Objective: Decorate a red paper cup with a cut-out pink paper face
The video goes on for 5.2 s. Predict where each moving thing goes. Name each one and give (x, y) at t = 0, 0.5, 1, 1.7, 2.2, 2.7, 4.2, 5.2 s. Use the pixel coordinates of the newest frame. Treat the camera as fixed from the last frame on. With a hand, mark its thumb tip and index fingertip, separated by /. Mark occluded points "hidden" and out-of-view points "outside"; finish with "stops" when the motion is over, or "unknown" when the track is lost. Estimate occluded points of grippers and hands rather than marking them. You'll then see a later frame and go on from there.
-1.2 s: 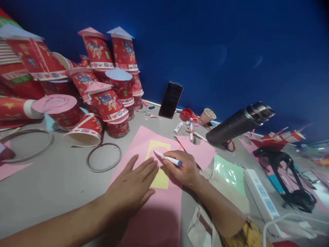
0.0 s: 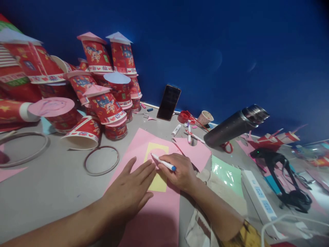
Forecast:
white marker with blue end: (163, 163) (164, 164) (165, 164) (165, 165) (167, 164) (167, 164) (176, 162) (178, 159)
right hand: (159, 164)/(157, 162) (158, 166)/(157, 163) (159, 165)/(159, 163) (159, 165)/(160, 162) (160, 164)/(162, 160) (161, 163)/(164, 160) (170, 158)/(171, 161) (173, 156)/(173, 159)

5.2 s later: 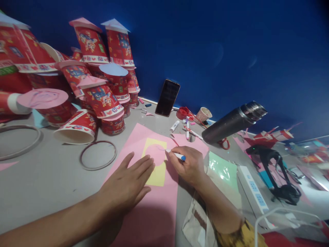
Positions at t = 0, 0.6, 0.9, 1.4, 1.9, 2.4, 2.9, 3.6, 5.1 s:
white marker with blue end: (176, 154) (165, 156) (164, 156) (161, 153) (162, 158) (163, 157) (164, 157) (166, 156) (172, 153)
right hand: (171, 152)/(171, 155) (162, 157)/(160, 154) (160, 157)/(158, 154) (159, 156)/(157, 151) (160, 159)/(157, 155) (160, 159)/(157, 155) (161, 158)/(158, 155) (164, 156)/(161, 154) (170, 152)/(169, 153)

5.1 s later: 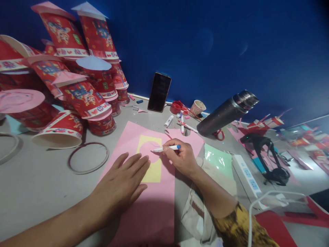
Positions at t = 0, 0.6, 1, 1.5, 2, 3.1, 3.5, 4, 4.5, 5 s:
white marker with blue end: (166, 149) (168, 147) (175, 144) (175, 143) (174, 143) (172, 146) (169, 147) (170, 146) (164, 147) (163, 148)
right hand: (164, 148)/(163, 149) (166, 146)/(165, 148) (173, 141)/(172, 145) (173, 141)/(173, 144) (173, 140)/(172, 143) (170, 143)/(170, 146) (166, 145)/(167, 148) (168, 143)/(167, 146) (162, 147)/(161, 147) (161, 148)/(161, 147)

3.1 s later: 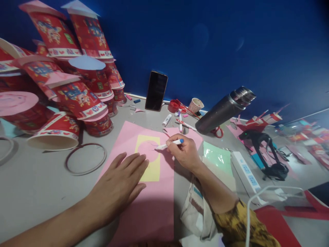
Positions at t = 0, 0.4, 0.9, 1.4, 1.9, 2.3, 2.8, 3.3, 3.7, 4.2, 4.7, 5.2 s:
white marker with blue end: (170, 145) (167, 146) (168, 145) (162, 146) (161, 147) (161, 145) (161, 144) (163, 143) (161, 144) (160, 144) (162, 143) (165, 144)
right hand: (167, 142)/(168, 145) (164, 144)/(165, 147) (166, 142)/(165, 145) (160, 146)/(159, 146) (159, 147)/(159, 147) (159, 145)/(159, 144) (160, 144)/(159, 143) (161, 143)/(160, 142) (157, 144)/(157, 144) (157, 144)/(157, 144) (160, 143)/(160, 144) (163, 142)/(162, 144)

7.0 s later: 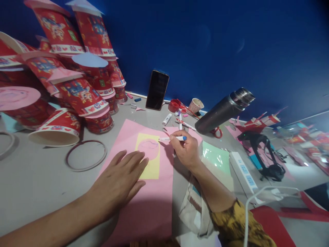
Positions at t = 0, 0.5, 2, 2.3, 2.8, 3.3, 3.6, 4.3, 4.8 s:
white marker with blue end: (172, 139) (169, 143) (164, 145) (159, 146) (165, 145) (167, 145) (173, 141) (176, 133) (161, 144)
right hand: (171, 136)/(171, 138) (166, 141)/(166, 143) (162, 145)/(162, 146) (156, 146)/(157, 147) (162, 145)/(162, 147) (164, 144)/(165, 146) (170, 139)/(171, 142) (173, 131)/(171, 134) (157, 144)/(156, 145)

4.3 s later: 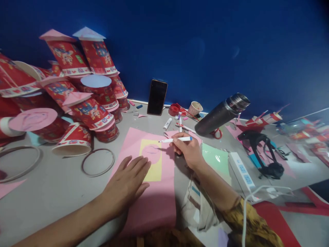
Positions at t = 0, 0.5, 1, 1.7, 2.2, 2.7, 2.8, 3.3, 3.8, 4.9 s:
white marker with blue end: (175, 140) (162, 150) (160, 150) (158, 151) (157, 150) (157, 150) (157, 150) (162, 148) (159, 149) (159, 149)
right hand: (172, 138)/(171, 140) (158, 149)/(157, 150) (155, 150)/(155, 150) (154, 151)/(154, 151) (153, 150)/(153, 150) (153, 150)/(152, 150) (153, 150)/(152, 151) (158, 147)/(158, 149) (155, 149)/(154, 150) (156, 149)/(155, 151)

